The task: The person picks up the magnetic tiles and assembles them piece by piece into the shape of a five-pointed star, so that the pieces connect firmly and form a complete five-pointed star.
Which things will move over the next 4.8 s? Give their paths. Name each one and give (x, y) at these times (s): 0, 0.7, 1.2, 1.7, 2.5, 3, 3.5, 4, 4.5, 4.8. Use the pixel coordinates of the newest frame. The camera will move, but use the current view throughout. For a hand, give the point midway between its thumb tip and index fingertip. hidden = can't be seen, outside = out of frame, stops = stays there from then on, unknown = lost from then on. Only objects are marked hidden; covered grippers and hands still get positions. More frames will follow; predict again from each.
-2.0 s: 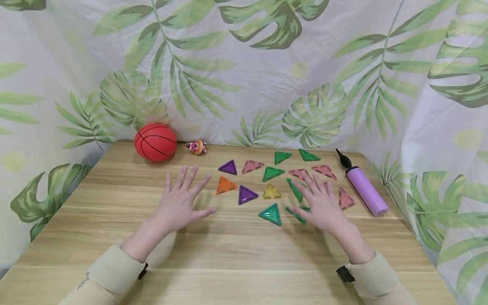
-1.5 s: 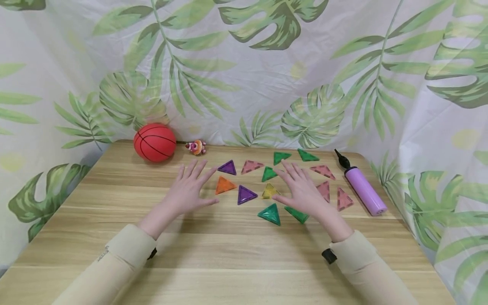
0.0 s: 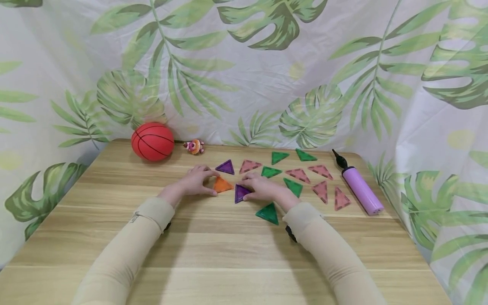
orange triangle tile: (222, 186) (218, 195) (218, 198) (218, 200) (215, 200) stops
purple triangle tile: (242, 194) (239, 194) (235, 196) (231, 196) (225, 195) stops
yellow triangle tile: hidden hidden hidden hidden (267, 190) (267, 191) (264, 191) (254, 195) (238, 200) (237, 199)
left hand: (211, 183) (207, 191) (207, 195) (207, 197) (204, 196) (206, 193) unknown
right hand: (231, 190) (229, 190) (225, 192) (222, 193) (251, 188) (256, 188) (255, 187) (246, 187) (232, 192) (230, 193)

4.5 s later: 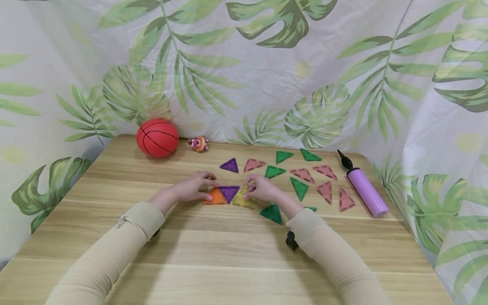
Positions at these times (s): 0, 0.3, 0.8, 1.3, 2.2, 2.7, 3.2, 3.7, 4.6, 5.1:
teal triangle tile: (272, 213) (272, 213) (272, 213) (272, 213) (271, 213) (271, 214) (260, 219) (238, 223) (216, 219) (213, 215)
right hand: (236, 191) (235, 191) (238, 187) (258, 196) (265, 212) (265, 207) (257, 209) (237, 215) (215, 212) (214, 210)

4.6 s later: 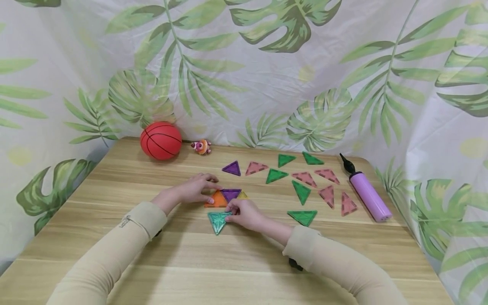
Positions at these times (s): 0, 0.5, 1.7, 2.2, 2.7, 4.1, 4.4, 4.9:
purple triangle tile: (232, 169) (232, 169) (232, 169) (232, 169) (233, 171) (244, 178) (248, 175) (250, 177)
right hand: (217, 215) (216, 212) (228, 184) (226, 174) (228, 175) (236, 178) (240, 178) (242, 180)

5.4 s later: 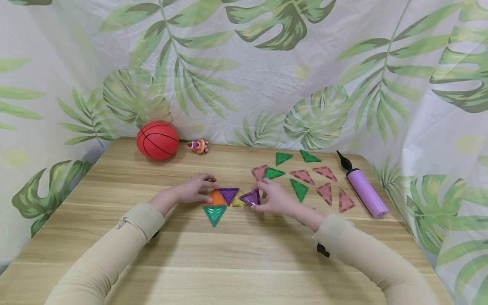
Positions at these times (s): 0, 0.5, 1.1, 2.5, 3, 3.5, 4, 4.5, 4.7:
orange triangle tile: (217, 199) (217, 198) (218, 199) (204, 200) stops
purple triangle tile: (229, 195) (229, 195) (229, 195) (216, 195) stops
yellow triangle tile: (238, 200) (238, 200) (238, 200) (227, 200) stops
teal triangle tile: (214, 213) (214, 213) (214, 213) (200, 215) stops
purple triangle tile: (251, 198) (245, 218) (244, 218) (227, 215) stops
green triangle tile: (300, 215) (300, 215) (300, 215) (300, 215) (301, 215) (292, 215) (273, 209) (260, 200) (256, 197)
right hand: (243, 199) (236, 218) (236, 221) (274, 199) (291, 214) (281, 216) (263, 210) (249, 201) (245, 198)

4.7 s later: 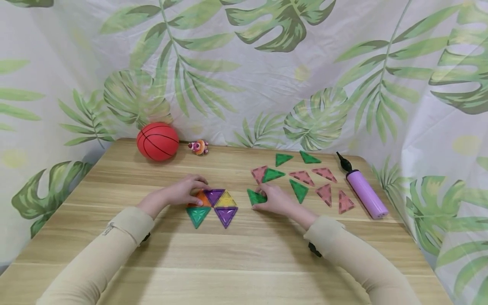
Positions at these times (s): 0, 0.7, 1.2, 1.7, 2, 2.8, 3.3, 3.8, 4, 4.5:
green triangle tile: (299, 191) (299, 191) (298, 190) (298, 190) (298, 191) (282, 199) (270, 202) (265, 202) stops
left hand: (199, 195) (208, 191) (235, 192) (244, 197) (242, 196) (243, 196) (244, 197) (245, 194) (245, 186) (246, 178)
right hand: (245, 199) (269, 186) (292, 185) (291, 187) (290, 189) (272, 197) (260, 198) (256, 200) stops

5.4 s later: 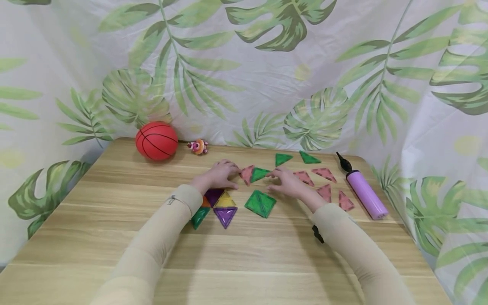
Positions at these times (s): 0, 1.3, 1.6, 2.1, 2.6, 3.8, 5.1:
green triangle tile: (259, 175) (258, 175) (258, 175) (264, 174) (266, 176) (271, 178) (253, 176)
right hand: (257, 182) (251, 172) (254, 174) (260, 173) (265, 173) (263, 178) (263, 166)

